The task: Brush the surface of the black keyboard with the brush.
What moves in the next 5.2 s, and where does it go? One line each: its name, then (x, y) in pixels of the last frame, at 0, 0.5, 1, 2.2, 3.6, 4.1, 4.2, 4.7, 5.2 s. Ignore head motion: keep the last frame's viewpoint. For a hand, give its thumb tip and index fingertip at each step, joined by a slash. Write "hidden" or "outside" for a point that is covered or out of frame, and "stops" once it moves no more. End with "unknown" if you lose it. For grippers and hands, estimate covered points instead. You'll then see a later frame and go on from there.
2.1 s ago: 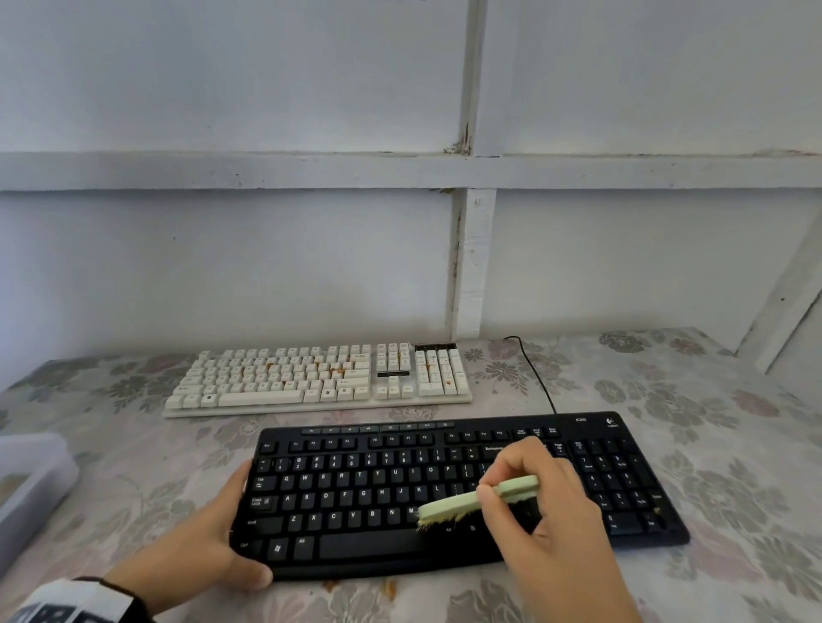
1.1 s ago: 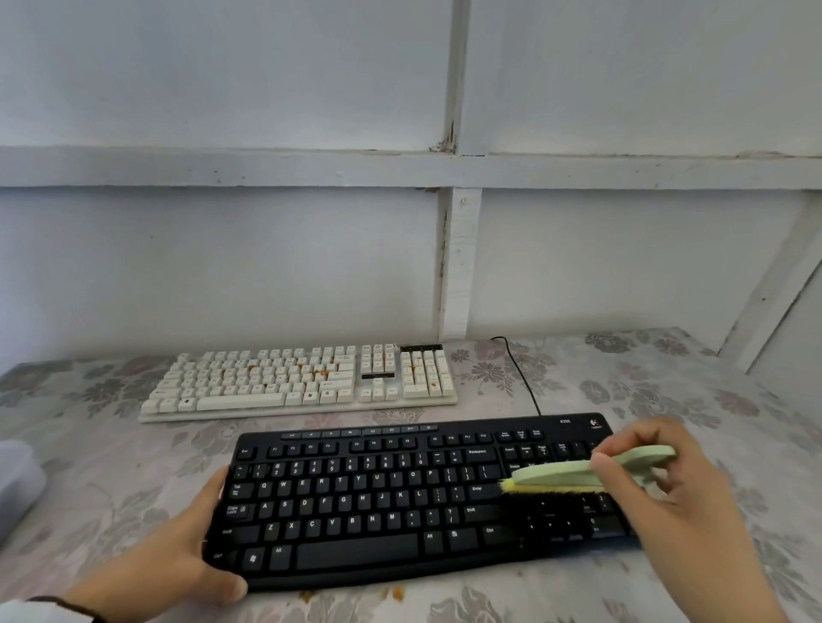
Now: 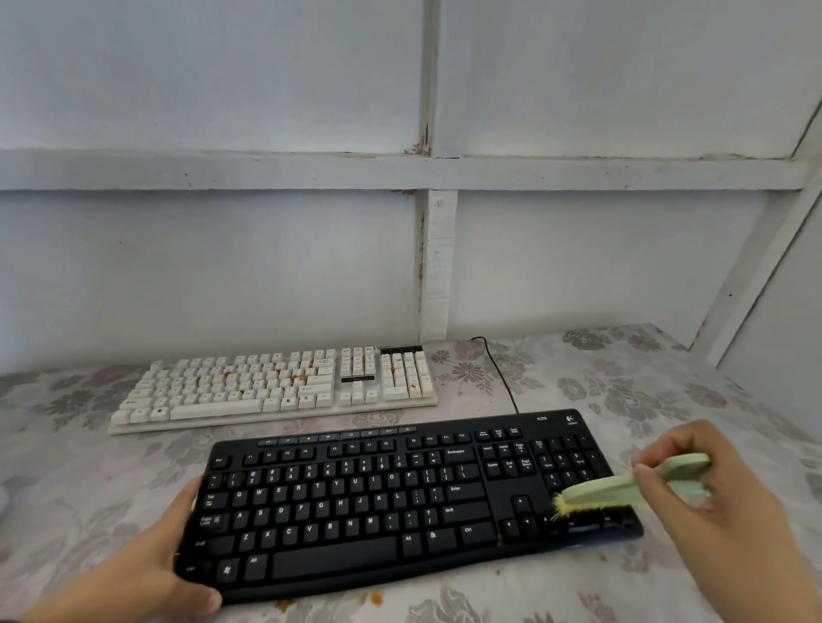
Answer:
green hand brush with yellow bristles: hidden hidden hidden (309, 574) (496, 533) (517, 529) (542, 529) (574, 514) (576, 516)

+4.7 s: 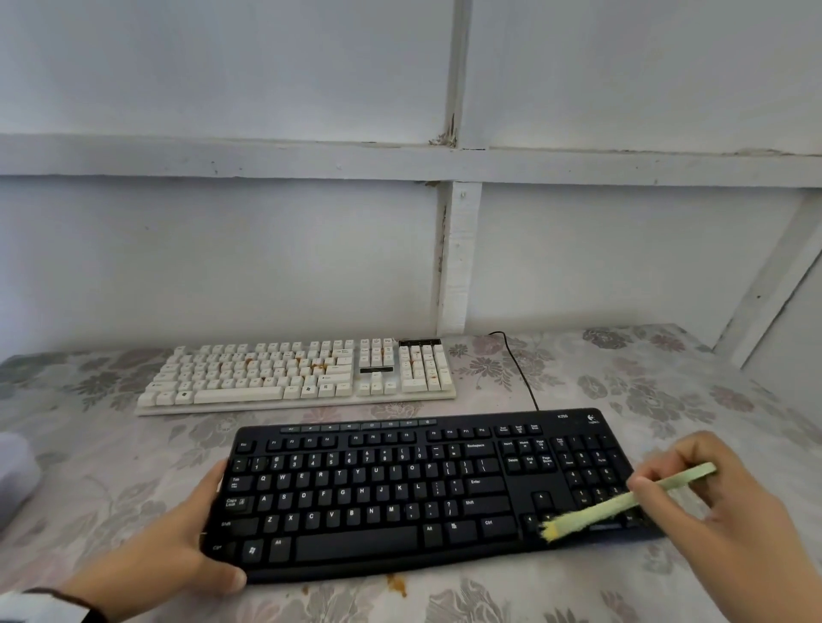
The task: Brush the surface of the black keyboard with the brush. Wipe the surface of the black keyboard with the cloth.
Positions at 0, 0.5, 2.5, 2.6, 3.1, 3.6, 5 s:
green hand brush with yellow bristles: (601, 513) (603, 514) hidden hidden hidden (440, 419) outside
black keyboard: (426, 489) (425, 490) hidden hidden hidden (460, 486) (460, 486)

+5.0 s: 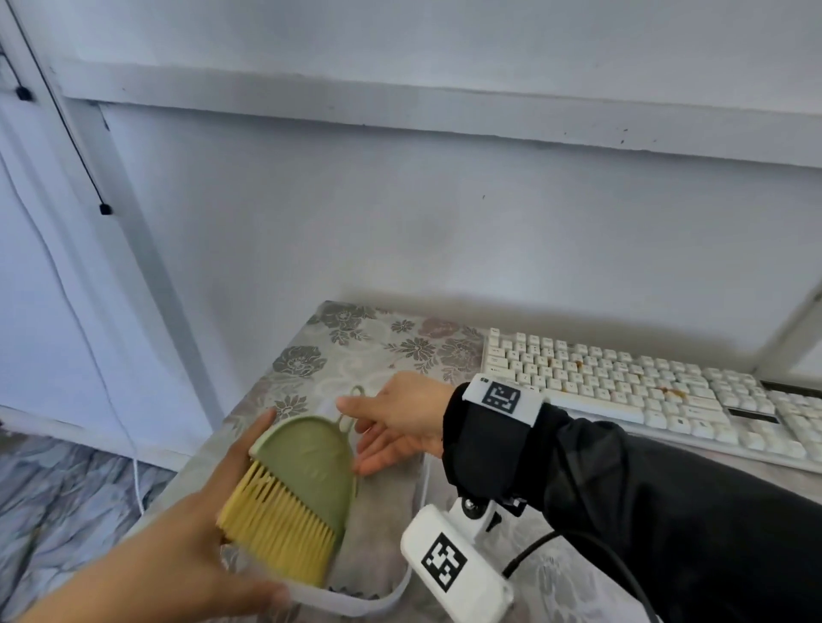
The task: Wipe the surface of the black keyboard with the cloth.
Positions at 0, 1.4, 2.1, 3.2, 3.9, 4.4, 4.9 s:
green hand brush with yellow bristles: (298, 488) (347, 479) (347, 479) (347, 479) hidden hidden hidden
pale gray cloth: (379, 533) outside outside outside outside outside outside
black keyboard: outside outside (770, 580) outside (803, 605) (805, 600) (816, 605)
left hand: outside/(279, 431) outside/(492, 428) outside/(721, 484) outside/(694, 474) outside/(698, 469) outside/(817, 537) outside
right hand: (335, 408)/(355, 432) (818, 428)/(812, 411) outside (725, 483)/(760, 516) (821, 480)/(805, 485) (819, 499)/(797, 503) (765, 464)/(755, 475)

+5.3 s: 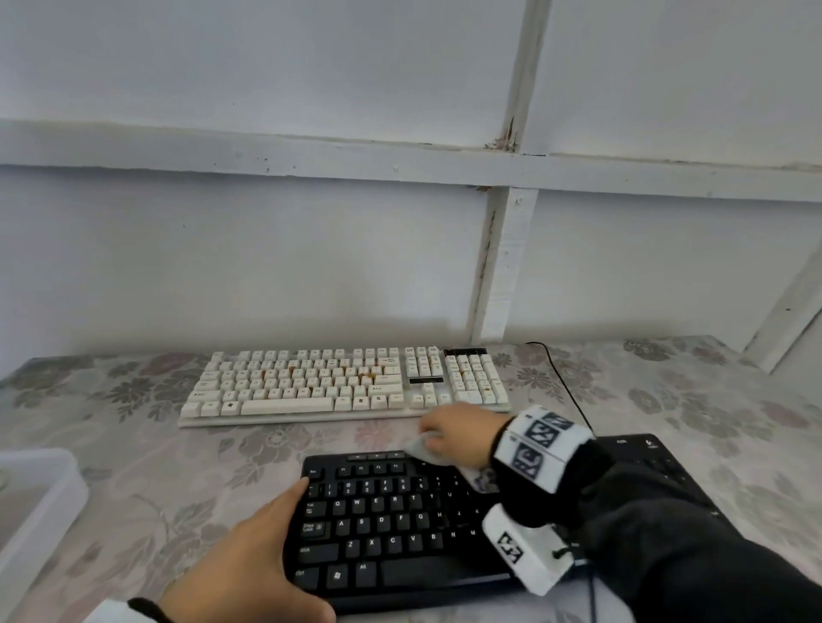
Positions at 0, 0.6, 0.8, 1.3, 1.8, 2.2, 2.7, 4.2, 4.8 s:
pale gray cloth: (443, 461) (612, 444) (637, 442) (654, 439) (398, 465) (372, 466) (556, 451) (413, 468) (474, 462)
left hand: (347, 593)/(333, 477) (336, 599)/(313, 466) (331, 598)/(306, 469) (332, 597)/(308, 471) (338, 593)/(319, 456) (341, 596)/(321, 459) (341, 605)/(315, 464) (343, 608)/(337, 472) (340, 611)/(325, 462)
right hand: (418, 438)/(422, 445) (602, 420)/(590, 426) (629, 418)/(619, 423) (652, 417)/(642, 423) (350, 431)/(361, 446) (376, 454)/(378, 452) (519, 452)/(566, 462) (362, 437)/(381, 453) (463, 450)/(473, 469)

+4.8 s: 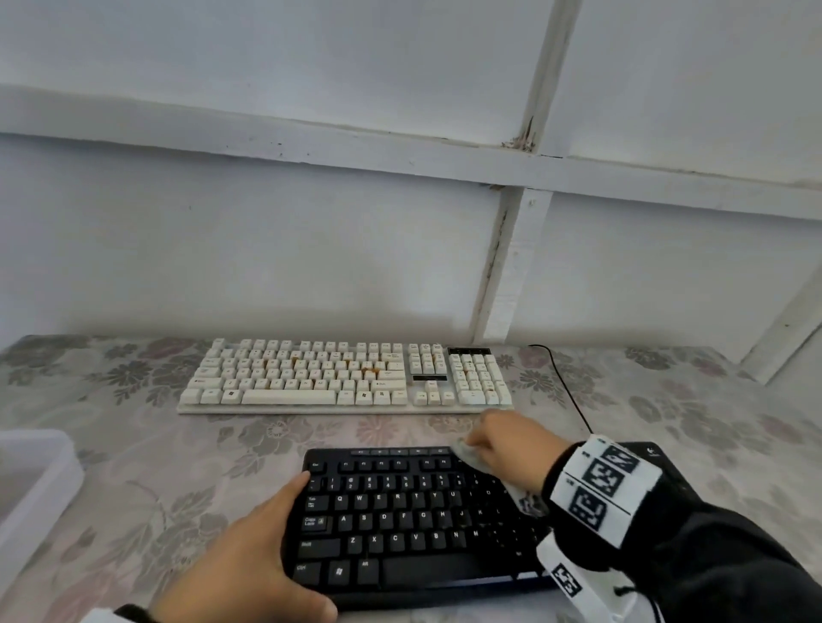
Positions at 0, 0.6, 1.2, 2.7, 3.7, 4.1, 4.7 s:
pale gray cloth: (478, 462) (624, 463) (631, 461) (393, 472) (310, 475) (436, 472) (569, 470)
black keyboard: (491, 516) (487, 516) (487, 518) (509, 519) (510, 516) (500, 518) (494, 520)
left hand: (343, 608)/(329, 456) (338, 606)/(318, 464) (337, 618)/(317, 462) (342, 614)/(331, 455) (351, 582)/(302, 440) (338, 615)/(298, 448) (340, 615)/(306, 449)
right hand: (467, 450)/(475, 470) (606, 448)/(593, 443) (605, 445)/(601, 447) (357, 445)/(370, 458) (301, 461)/(323, 481) (435, 467)/(441, 483) (566, 457)/(556, 464)

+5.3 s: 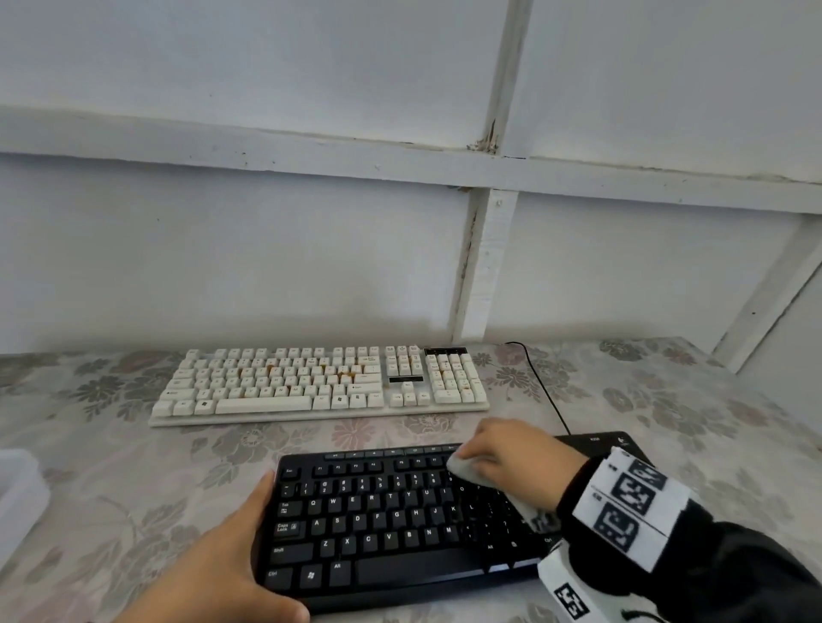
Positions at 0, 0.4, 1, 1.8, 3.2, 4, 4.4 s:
pale gray cloth: (470, 471) (612, 452) (524, 461) (280, 500) (418, 483) (416, 488) (391, 476)
left hand: (313, 614)/(275, 453) outside/(276, 455) outside/(271, 489) (309, 608)/(303, 446) (311, 613)/(290, 470) (312, 609)/(279, 457) (315, 598)/(281, 453)
right hand: (460, 454)/(449, 452) (607, 435)/(599, 439) (494, 449)/(505, 456) (285, 482)/(294, 484) (430, 471)/(432, 484) (425, 478)/(429, 501) (388, 458)/(413, 488)

